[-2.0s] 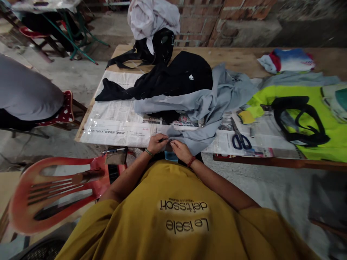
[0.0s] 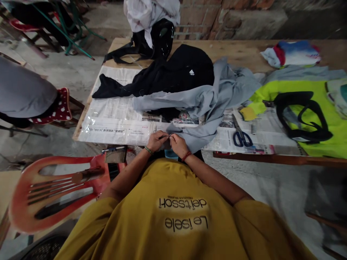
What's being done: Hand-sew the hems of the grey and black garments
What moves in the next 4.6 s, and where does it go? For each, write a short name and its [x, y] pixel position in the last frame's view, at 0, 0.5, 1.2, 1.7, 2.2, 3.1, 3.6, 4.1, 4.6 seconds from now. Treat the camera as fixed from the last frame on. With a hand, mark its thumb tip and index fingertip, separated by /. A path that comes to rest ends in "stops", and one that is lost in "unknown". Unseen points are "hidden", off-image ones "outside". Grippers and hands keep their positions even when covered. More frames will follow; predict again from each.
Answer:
sewing needle with thread: hidden hidden [182, 122] [169, 132] [170, 129] [184, 107] [243, 78] hidden hidden
right hand: [170, 138]/[167, 141] [171, 141]/[171, 145] [181, 124]/[180, 126] [167, 133]/[167, 133] [169, 128]/[171, 129] [185, 110]/[182, 110] [250, 74]/[245, 73] [324, 46]/[287, 62] unknown

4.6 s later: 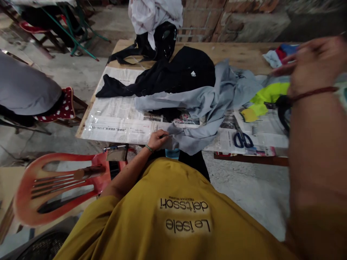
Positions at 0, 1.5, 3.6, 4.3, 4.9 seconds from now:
left hand: [168, 136]/[169, 136] [167, 138]/[170, 133] [174, 143]/[174, 144] stops

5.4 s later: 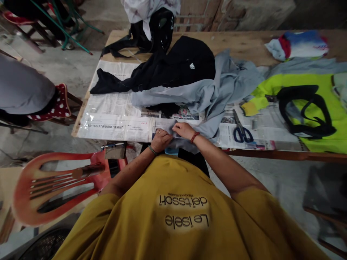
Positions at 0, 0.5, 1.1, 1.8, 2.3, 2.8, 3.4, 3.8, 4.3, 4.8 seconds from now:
sewing needle with thread: hidden hidden hidden hidden hidden hidden [172, 132] [170, 132] [177, 125] [176, 117]
right hand: [173, 129]/[174, 132] [172, 129]/[172, 133] [171, 132]/[172, 137] [174, 139]/[173, 137] [171, 136]/[170, 136] [172, 134]/[169, 135] [173, 131]/[172, 132] [171, 133]/[169, 133] [177, 123]/[176, 125] [180, 114]/[179, 116]

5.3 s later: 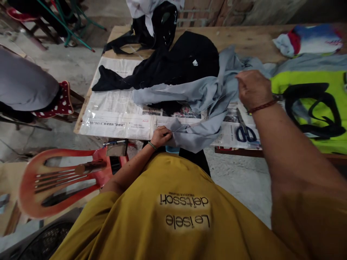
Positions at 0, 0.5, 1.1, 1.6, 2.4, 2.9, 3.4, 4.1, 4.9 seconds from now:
sewing needle with thread: [235, 77] hidden hidden hidden hidden hidden hidden hidden [174, 128]
right hand: [237, 78]/[231, 81] [305, 48]/[291, 66] [178, 135]/[175, 136] [176, 137]/[174, 138] [173, 139]/[173, 139] [171, 137]/[171, 138] [171, 136]/[169, 137] [170, 140]/[170, 143] [175, 128]/[174, 131]

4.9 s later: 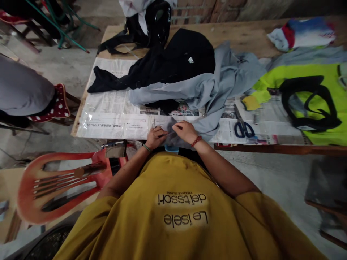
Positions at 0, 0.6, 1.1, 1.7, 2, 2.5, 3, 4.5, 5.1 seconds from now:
sewing needle with thread: [172, 126] [171, 124] [171, 119] [181, 107] [178, 102] [202, 74] [271, 36] hidden hidden
left hand: [166, 135]/[168, 134] [166, 130]/[167, 127] [169, 124]/[169, 124] [169, 127]/[169, 125] [168, 127]/[169, 121] [167, 127]/[168, 125] [167, 127]/[168, 125] [166, 132]/[168, 133] [166, 128]/[168, 129]
right hand: [173, 127]/[172, 130] [171, 120]/[172, 121] [170, 119]/[173, 119] [178, 105]/[182, 109] [178, 102]/[180, 103] [203, 76]/[201, 76] [273, 39]/[269, 38] [182, 125]/[177, 122] [183, 124]/[179, 119]

